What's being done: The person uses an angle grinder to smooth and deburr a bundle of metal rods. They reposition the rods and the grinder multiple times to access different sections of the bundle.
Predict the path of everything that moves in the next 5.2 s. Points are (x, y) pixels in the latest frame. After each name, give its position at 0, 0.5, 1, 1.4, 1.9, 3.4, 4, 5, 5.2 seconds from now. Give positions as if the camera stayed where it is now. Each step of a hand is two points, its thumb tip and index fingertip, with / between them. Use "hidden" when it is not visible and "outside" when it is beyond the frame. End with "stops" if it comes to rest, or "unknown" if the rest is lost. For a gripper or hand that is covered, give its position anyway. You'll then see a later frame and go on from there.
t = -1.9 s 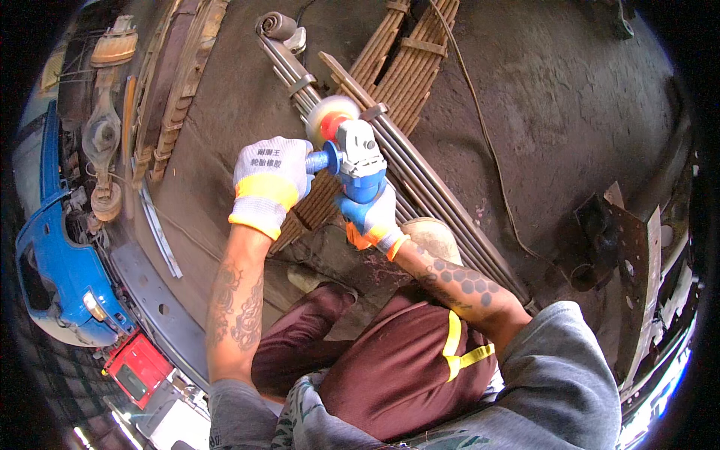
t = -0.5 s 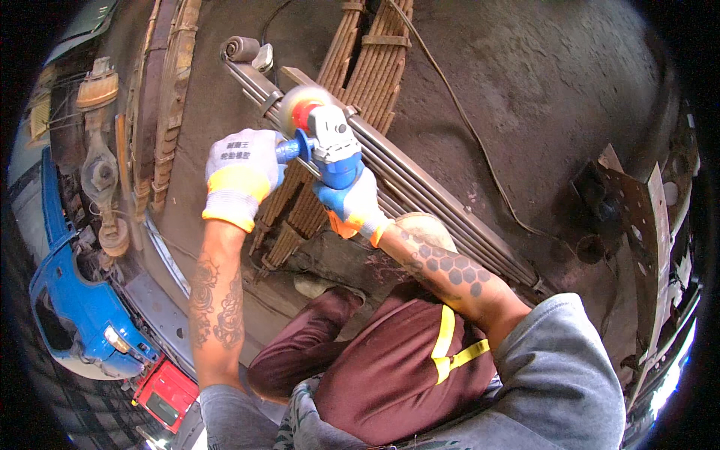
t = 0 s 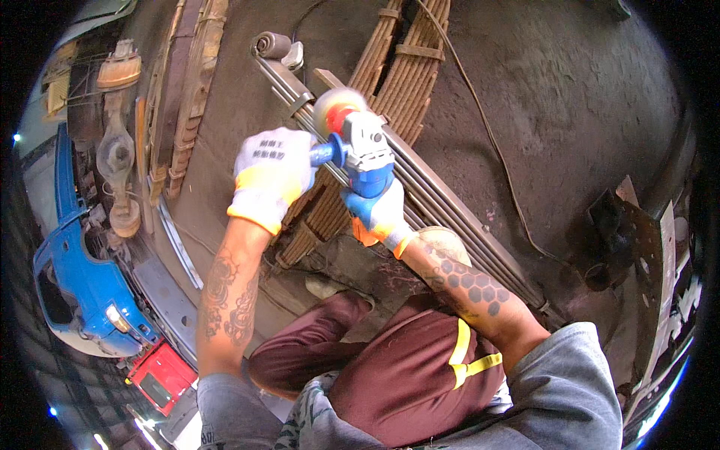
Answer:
blue and orange angle grinder: (367, 161) (352, 163) (368, 148) (366, 156) (370, 143) (334, 144) (333, 137) (328, 129) (327, 122)
left hand: (304, 161)/(303, 156) (296, 177)/(288, 165) (315, 169)/(302, 156) (313, 182)/(302, 168) (315, 162)/(306, 151) (277, 148)/(267, 146) (272, 138)/(267, 135) (268, 127)/(266, 121) (268, 120)/(265, 115)
right hand: (344, 190)/(355, 175) (338, 197)/(352, 175) (362, 189)/(370, 165) (359, 198)/(369, 179) (366, 181)/(378, 161) (326, 176)/(346, 153) (323, 170)/(343, 150) (321, 161)/(340, 145) (320, 156)/(341, 142)

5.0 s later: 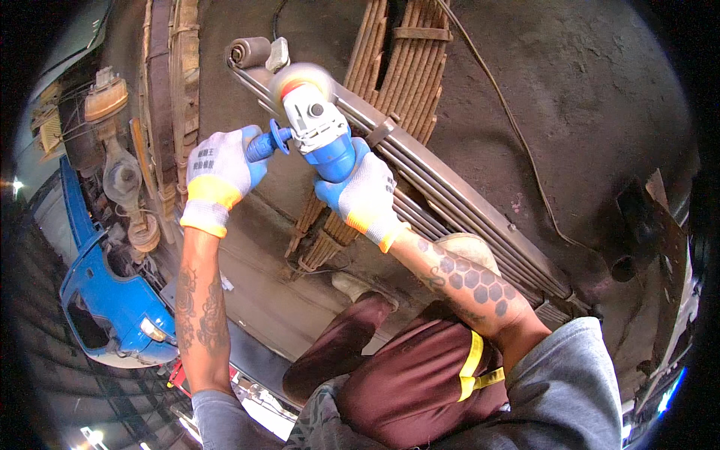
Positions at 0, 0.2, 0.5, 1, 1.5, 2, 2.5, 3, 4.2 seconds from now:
blue and orange angle grinder: (325, 142) (323, 134) (316, 155) (316, 152) (318, 148) (325, 129) (301, 131) (299, 140) (303, 131)
left hand: (258, 153)/(254, 146) (257, 145)/(253, 139) (256, 166)/(247, 162) (250, 162)/(246, 156) (248, 158)/(246, 149) (251, 138)/(249, 126) (236, 141)/(231, 130) (232, 154)/(230, 142) (235, 147)/(231, 135)
right hand: (324, 180)/(343, 156) (321, 176)/(342, 153) (316, 195)/(335, 167) (305, 191)/(324, 166) (305, 185)/(325, 160) (310, 166)/(329, 147) (292, 168)/(309, 148) (290, 178)/(305, 155) (290, 172)/(308, 148)

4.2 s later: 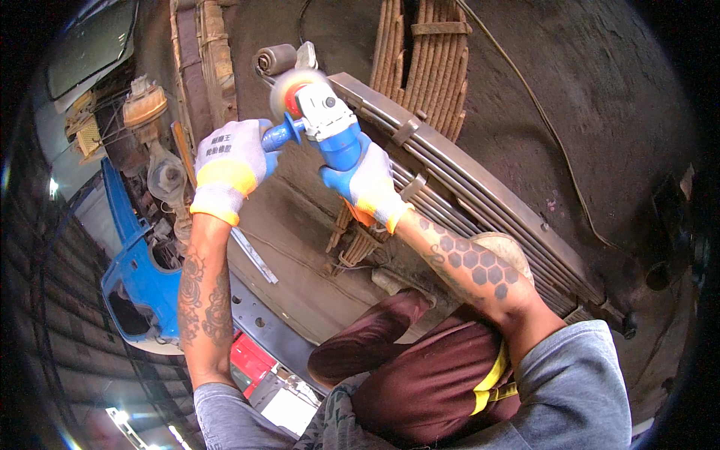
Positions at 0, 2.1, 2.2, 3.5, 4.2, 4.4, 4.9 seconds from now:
blue and orange angle grinder: (334, 132) (387, 178) (390, 182) (304, 322) (282, 354) (281, 358) (293, 380)
left hand: (269, 150)/(265, 138) (322, 193)/(317, 184) (325, 195)/(320, 186) (345, 396)/(316, 364) (314, 412)/(294, 393) (308, 413)/(290, 402) (297, 411)/(289, 404)
right hand: (324, 171)/(342, 148) (370, 206)/(382, 184) (372, 208)/(384, 187) (297, 342)/(311, 325) (274, 363)/(285, 354) (275, 365)/(287, 357) (274, 379)/(287, 375)

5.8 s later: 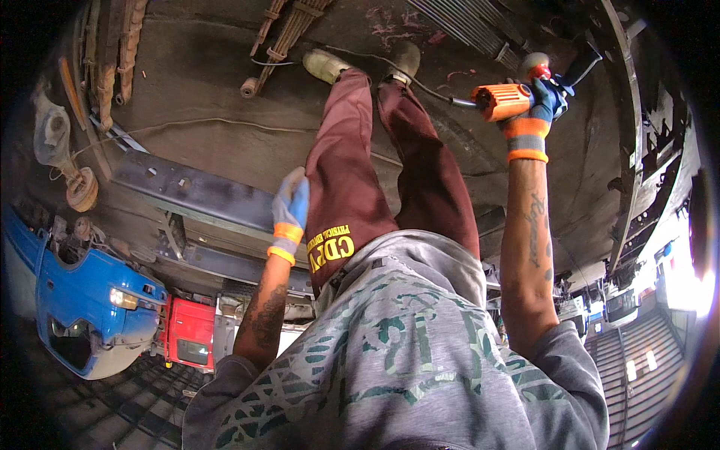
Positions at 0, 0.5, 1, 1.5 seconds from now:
blue and orange angle grinder: (533, 97) (527, 97) (520, 103) (507, 106)
left hand: (304, 181)/(301, 172) (358, 202)/(352, 194) (376, 214)/(375, 208) (381, 206)/(378, 203)
right hand: (532, 77)/(530, 76) (528, 78)/(522, 76) (518, 86)/(509, 86) (501, 90)/(505, 91)

